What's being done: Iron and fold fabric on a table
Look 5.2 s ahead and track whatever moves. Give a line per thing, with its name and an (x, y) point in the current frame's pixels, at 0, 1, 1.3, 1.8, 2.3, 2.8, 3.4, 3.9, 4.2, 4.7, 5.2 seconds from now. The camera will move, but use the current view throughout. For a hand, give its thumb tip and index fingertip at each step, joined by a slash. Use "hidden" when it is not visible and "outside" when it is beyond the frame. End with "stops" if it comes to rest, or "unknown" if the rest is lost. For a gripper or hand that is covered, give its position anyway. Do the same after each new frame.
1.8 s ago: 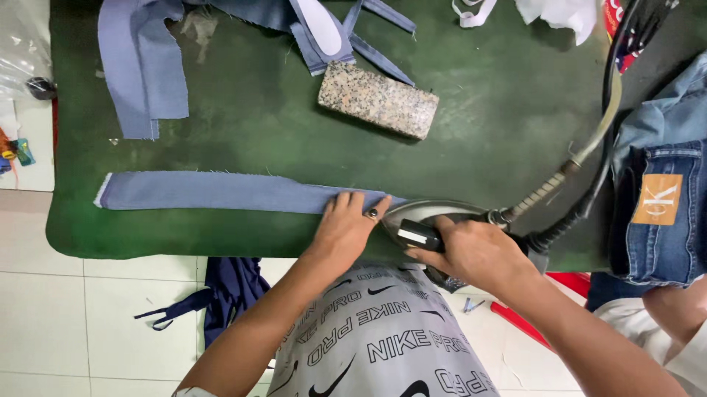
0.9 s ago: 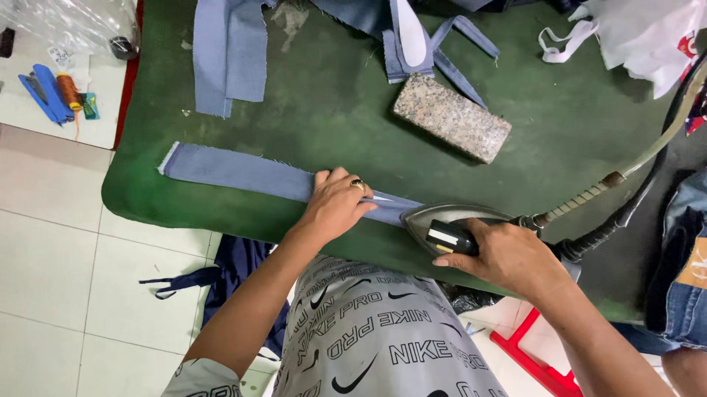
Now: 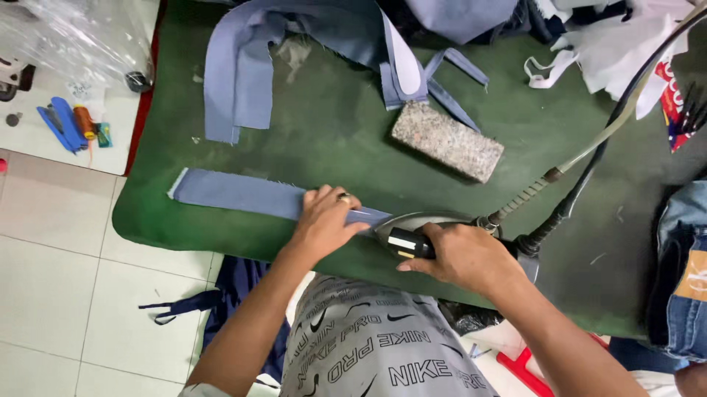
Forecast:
steam iron with black handle: (444, 240) (476, 259) (465, 258) (475, 249) (475, 249) (475, 249) (460, 243) (416, 236) (388, 223) (388, 217) (388, 217)
long folded blue fabric strip: (292, 202) (328, 214) (324, 214) (312, 208) (307, 206) (307, 207) (326, 213) (317, 209) (289, 198) (275, 196) (260, 195)
left hand: (364, 224)/(356, 210) (328, 209)/(320, 203) (323, 215)/(311, 202) (304, 212)/(297, 203) (295, 209)/(289, 203) (294, 206)/(288, 195) (303, 227)/(319, 209) (303, 225)/(318, 209) (291, 222)/(310, 210) (266, 211)/(265, 195) (233, 194)/(231, 191)
right hand: (406, 268)/(430, 244) (434, 278)/(461, 261) (381, 271)/(405, 219) (319, 222)/(324, 203) (321, 214)/(328, 207) (323, 210)/(328, 203) (437, 252)/(473, 235) (375, 262)/(406, 245) (349, 255)/(380, 231) (272, 212)/(273, 212) (276, 206)/(278, 195)

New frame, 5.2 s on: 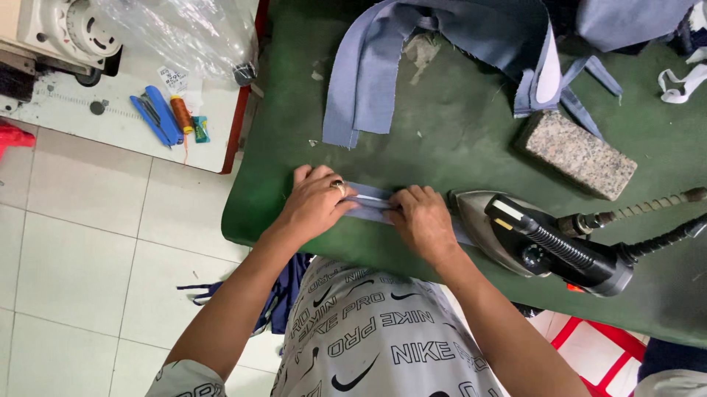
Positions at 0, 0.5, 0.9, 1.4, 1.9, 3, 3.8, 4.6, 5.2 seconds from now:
steam iron with black handle: (536, 239) (536, 239) (536, 239) (536, 239) (536, 239) (536, 239) (527, 239) (427, 210) (512, 234)
long folded blue fabric strip: (378, 203) (370, 203) (385, 203) (386, 202) (387, 205) (393, 207) (433, 226) (346, 200) (449, 213)
left hand: (354, 202)/(350, 199) (345, 200)/(344, 191) (336, 202)/(323, 191) (323, 206)/(312, 178) (292, 182)/(296, 167) (321, 185)/(315, 193) (387, 207)/(321, 193) (321, 208)/(316, 190) (326, 207)/(322, 191)
right hand: (389, 214)/(394, 203) (384, 207)/(389, 199) (362, 223)/(353, 217) (366, 224)/(353, 212) (368, 225)/(352, 212) (367, 227)/(352, 211) (495, 255)/(525, 231) (387, 233)/(415, 207) (473, 256)/(500, 235)

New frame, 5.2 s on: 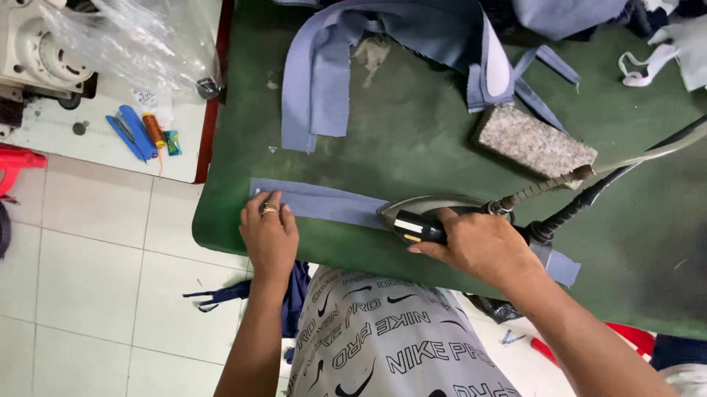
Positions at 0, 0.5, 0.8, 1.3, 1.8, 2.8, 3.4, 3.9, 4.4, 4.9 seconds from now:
steam iron with black handle: (458, 228) (443, 225) (421, 220) (401, 216) (485, 235) (522, 246) (545, 275) (597, 285) (617, 246) (646, 154)
long folded blue fabric strip: (365, 211) (362, 212) (346, 209) (538, 230) stops
speckled granite block: (537, 146) (537, 146) (537, 146) (537, 146) (540, 146) (394, 214) (426, 219) (466, 224) (505, 241) (553, 260)
left hand: (285, 211)/(281, 195) (283, 214)/(280, 196) (280, 214)/(278, 194) (299, 169)/(304, 152) (509, 177)/(554, 143) (396, 240)/(424, 218) (429, 245)/(462, 224) (471, 252)/(507, 231) (512, 267)/(553, 246) (559, 287)/(608, 264)
right hand: (418, 252)/(449, 230) (404, 247)/(427, 223) (376, 243)/(404, 219) (355, 232)/(385, 213) (445, 254)/(472, 235) (481, 239)/(512, 239) (523, 251)/(548, 271) (597, 263)/(618, 272) (617, 231)/(639, 233) (660, 174)/(682, 192)

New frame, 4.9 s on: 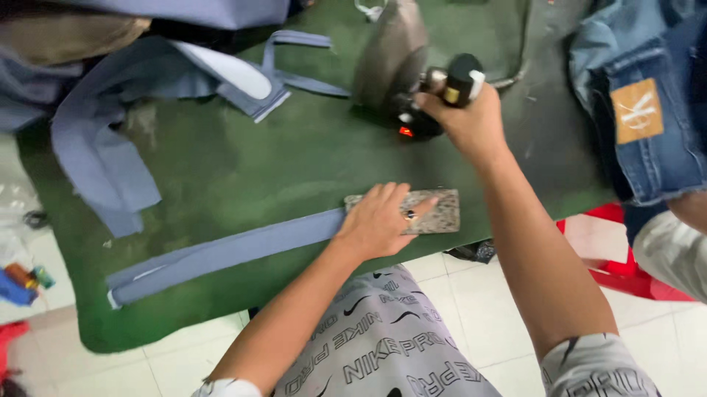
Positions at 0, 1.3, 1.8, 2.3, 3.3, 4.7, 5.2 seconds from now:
steam iron with black handle: (418, 79) (435, 75) (415, 71) (381, 234) (288, 247) (236, 261) (248, 256)
long folded blue fabric strip: (276, 237) (340, 232) (365, 235) (288, 245) (189, 269) hidden hidden
speckled granite block: (403, 213) (287, 133) stops
left hand: (414, 236)/(434, 196) (350, 279)/(327, 238) (279, 255)/(260, 236) (263, 254)/(252, 246) (224, 258)/(226, 264) (246, 309)/(205, 304) (256, 297)/(209, 294)
right hand: (416, 99)/(441, 104) (474, 223)/(490, 214) (416, 113)/(429, 106) (341, 276)/(362, 247) (238, 297)/(262, 262) (168, 311)/(205, 274) (174, 299)/(215, 264)

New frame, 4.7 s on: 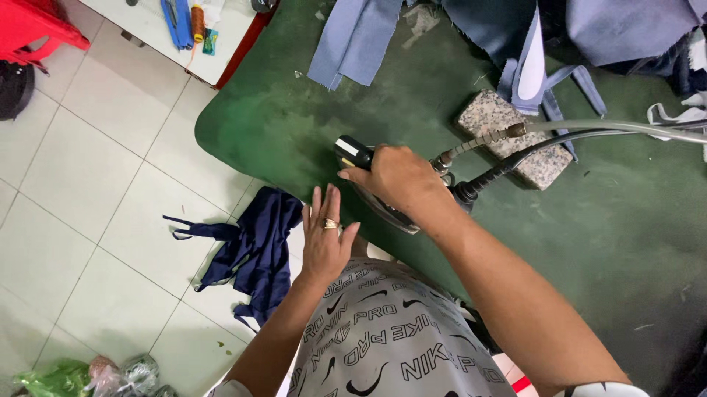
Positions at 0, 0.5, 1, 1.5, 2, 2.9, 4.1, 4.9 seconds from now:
steam iron with black handle: (392, 185) (400, 191) (407, 197) (412, 189) (496, 256) (529, 286) (472, 243) (461, 225)
long folded blue fabric strip: hidden hidden (600, 332) (600, 332) (600, 332) (600, 332) (533, 268) (550, 277)
speckled granite block: (514, 139) (514, 139) (514, 139) (514, 139) (513, 143) (391, 177) (403, 92) (405, 88)
left hand: (357, 223)/(336, 189) (367, 222)/(344, 186) (372, 219)/(349, 181) (317, 154)/(295, 124) (508, 174)/(569, 142) (409, 212)/(438, 183) (374, 176)/(381, 167) (426, 124)/(453, 77)
right hand: (344, 174)/(380, 174) (354, 171)/(390, 174) (361, 175)/(398, 179) (362, 175)/(390, 176) (455, 256)/(477, 252) (502, 282)/(513, 279) (425, 238)/(457, 248) (418, 225)/(438, 217)

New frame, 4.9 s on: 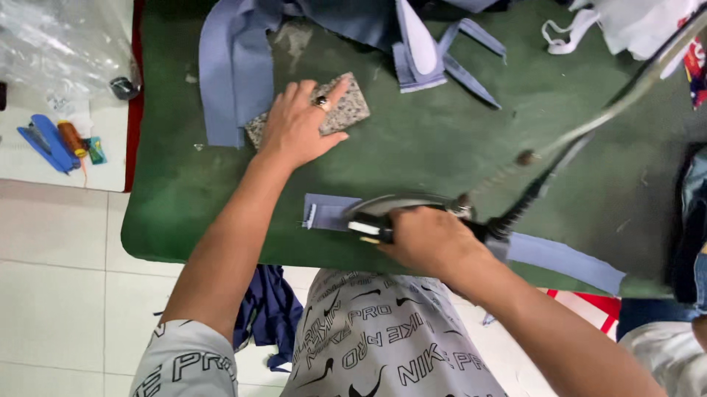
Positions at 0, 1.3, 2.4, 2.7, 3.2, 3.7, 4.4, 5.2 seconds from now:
steam iron with black handle: (420, 225) (584, 151) (582, 155) (582, 155) (582, 155) (582, 155) (590, 145) (607, 147)
long folded blue fabric strip: (517, 247) (517, 247) (463, 241) (461, 243) (369, 245) (287, 173) stops
speckled granite block: (308, 115) (428, 215) (372, 117) stops
left hand: (344, 140)/(347, 87) (463, 240)/(478, 202) (317, 216)/(306, 201) (326, 223)/(322, 220) (215, 219)/(194, 202) (242, 218)/(201, 210) (427, 201)/(434, 176) (341, 147)/(339, 131)
right hand: (379, 250)/(395, 229) (584, 177)/(601, 174) (508, 259)/(520, 235) (508, 259)/(525, 239) (459, 265)/(458, 256) (463, 209)/(471, 199) (596, 170)/(631, 173) (530, 225)/(594, 210)

